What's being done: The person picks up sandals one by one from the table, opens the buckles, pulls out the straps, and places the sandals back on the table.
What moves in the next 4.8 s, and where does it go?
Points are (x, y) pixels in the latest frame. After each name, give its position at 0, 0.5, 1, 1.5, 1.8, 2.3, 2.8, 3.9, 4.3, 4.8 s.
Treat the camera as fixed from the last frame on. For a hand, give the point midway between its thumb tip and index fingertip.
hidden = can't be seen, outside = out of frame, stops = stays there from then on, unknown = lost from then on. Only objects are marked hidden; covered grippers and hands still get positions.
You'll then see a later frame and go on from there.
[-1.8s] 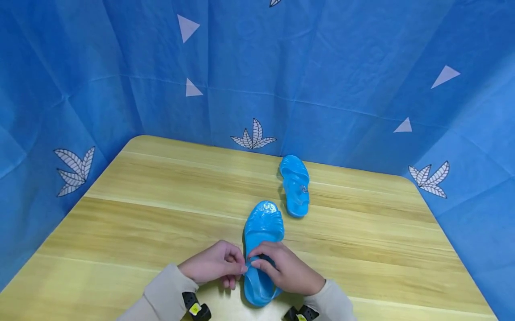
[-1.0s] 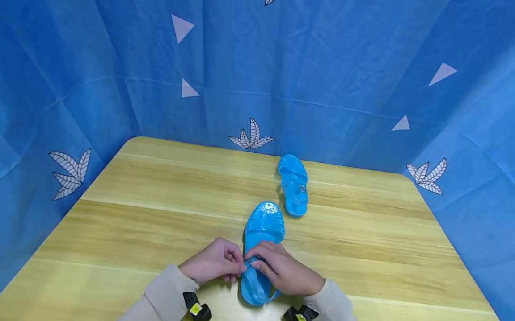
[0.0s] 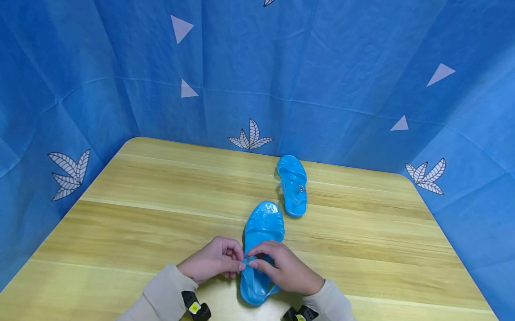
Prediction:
left hand: (247, 263) (246, 265) (248, 262) (249, 257) (250, 254) (253, 254) (253, 253) (248, 263) stops

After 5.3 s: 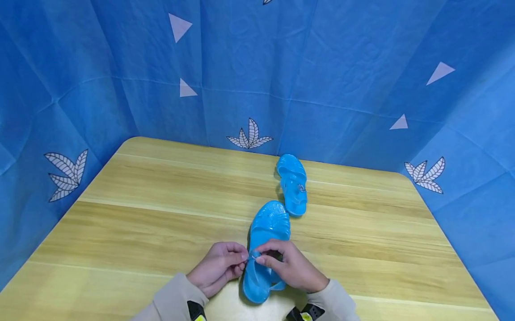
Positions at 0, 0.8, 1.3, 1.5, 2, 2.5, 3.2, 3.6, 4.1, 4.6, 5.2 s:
left hand: (251, 253) (253, 252) (252, 251) (253, 252) (254, 258) (258, 265) (256, 264) (256, 263) (259, 264) (256, 266) (254, 270)

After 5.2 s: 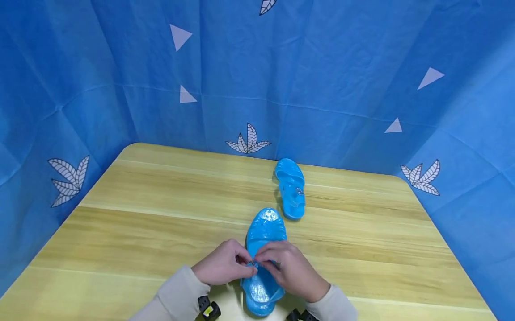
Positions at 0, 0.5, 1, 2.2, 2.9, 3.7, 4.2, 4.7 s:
left hand: (253, 271) (250, 273) (250, 272) (249, 282) (246, 271) (253, 273) (255, 269) (260, 273)
right hand: (258, 262) (260, 260) (263, 256) (303, 231) (300, 234) (278, 240) (279, 248) (277, 267)

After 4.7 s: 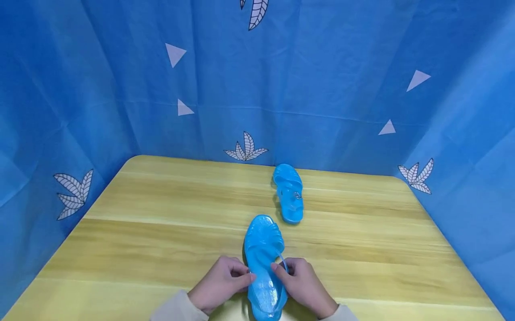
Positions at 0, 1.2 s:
blue plastic sandal: (265, 268) (332, 223)
left hand: (259, 276) (329, 224)
right hand: (276, 270) (343, 223)

